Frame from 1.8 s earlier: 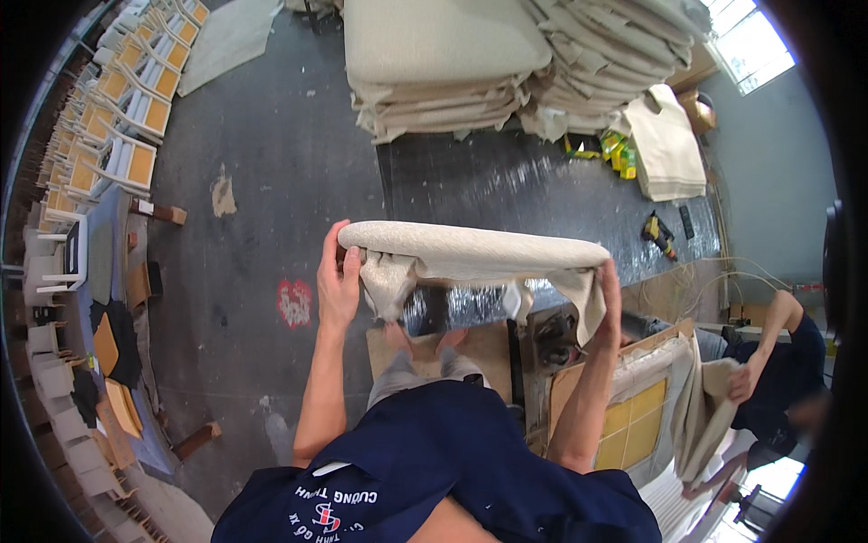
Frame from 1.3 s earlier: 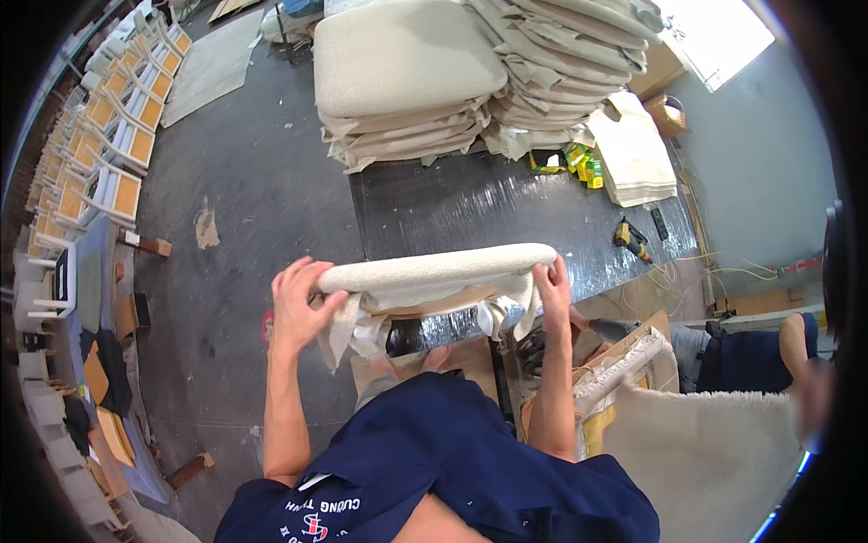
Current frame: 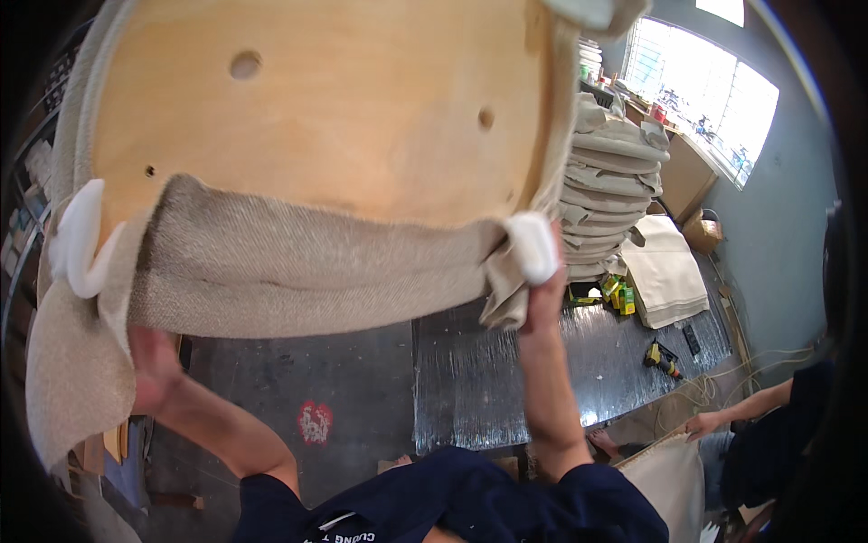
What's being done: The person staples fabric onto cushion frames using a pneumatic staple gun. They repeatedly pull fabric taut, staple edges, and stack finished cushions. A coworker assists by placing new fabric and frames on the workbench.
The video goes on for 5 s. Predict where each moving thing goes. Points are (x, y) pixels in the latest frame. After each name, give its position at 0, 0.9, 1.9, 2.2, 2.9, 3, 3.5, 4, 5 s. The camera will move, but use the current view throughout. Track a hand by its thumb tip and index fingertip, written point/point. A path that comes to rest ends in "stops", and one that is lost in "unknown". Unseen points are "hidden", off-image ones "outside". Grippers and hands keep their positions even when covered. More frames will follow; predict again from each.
beige upholstered seat cushion: (325, 149) (473, 170) (472, 177) stops
left hand: (116, 294)/(88, 246) (405, 189)/(383, 179) (551, 487)/(547, 481) (513, 522)/(521, 518) outside outside outside unknown
right hand: (549, 235)/(531, 206) (551, 187)/(557, 184) (522, 403)/(517, 405) (510, 443)/(504, 442) outside outside outside outside outside

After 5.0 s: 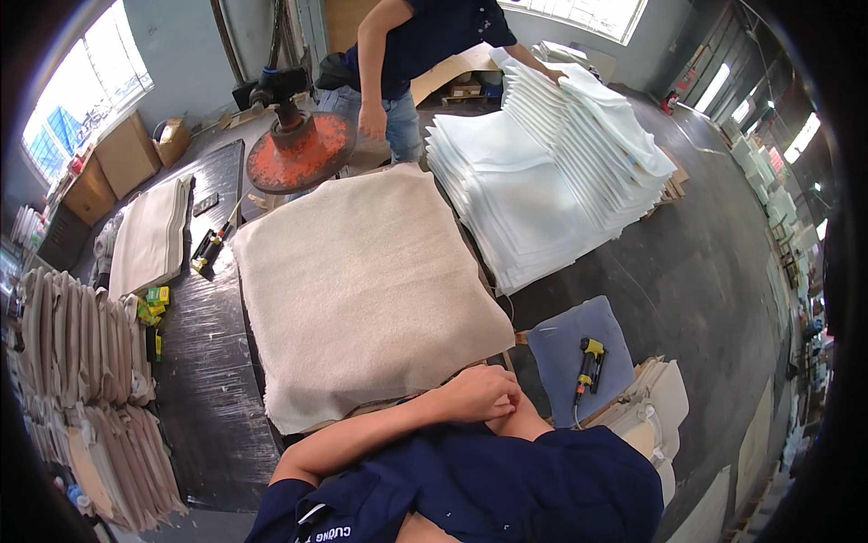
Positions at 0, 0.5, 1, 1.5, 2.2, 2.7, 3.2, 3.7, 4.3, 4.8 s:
plywood seat board with white foam: hidden hidden (527, 47) (527, 47) (527, 47) (422, 195) (389, 223) (316, 281) (327, 283) (318, 282)
left hand: (510, 409)/(511, 406) (509, 408)/(511, 400) (505, 401)/(507, 394) (414, 348)/(418, 344) (355, 271)/(381, 257) (348, 294)/(376, 286) (237, 401)/(262, 354) (270, 363)/(260, 352) (291, 355)/(284, 347) (286, 350)/(279, 343)
right hand: (472, 366)/(467, 369) (474, 366)/(470, 369) (476, 364)/(472, 367) (531, 326)/(526, 327) (536, 219)/(522, 212) (543, 210)/(526, 199) (564, 273)/(540, 255) (461, 292)/(468, 276) (473, 291)/(479, 275) (467, 301)/(474, 285)

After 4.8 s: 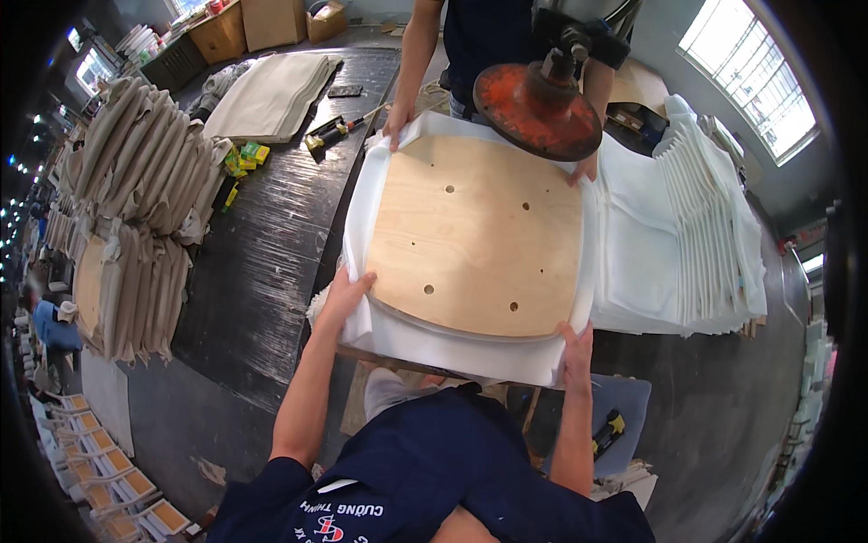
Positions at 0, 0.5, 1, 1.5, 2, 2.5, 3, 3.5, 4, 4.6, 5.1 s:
left hand: (376, 274)/(369, 262) (375, 276)/(353, 275) (376, 282)/(351, 290) (370, 261)/(339, 242) (385, 222)/(367, 203) stops
right hand: (563, 324)/(574, 312) (560, 325)/(572, 317) (568, 322)/(577, 313) (583, 315)/(598, 306) (571, 268)/(587, 262) (570, 268)/(587, 262) stops

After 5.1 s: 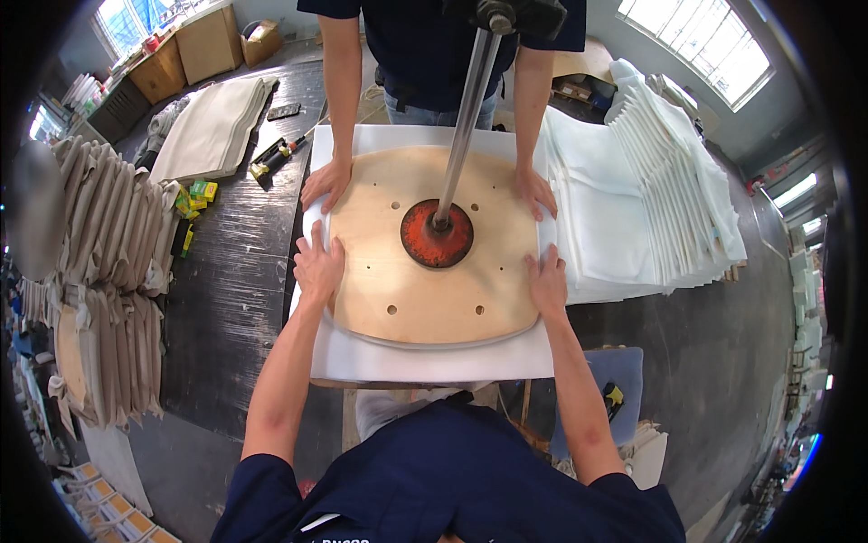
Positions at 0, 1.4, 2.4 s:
plywood seat board with white foam: (434, 250) (410, 254) (460, 261)
left hand: (338, 242)/(316, 223) (414, 305)/(397, 267) (525, 385)/(551, 350)
right hand: (530, 258)/(555, 246) (469, 318)/(467, 282) (586, 417)/(587, 414)

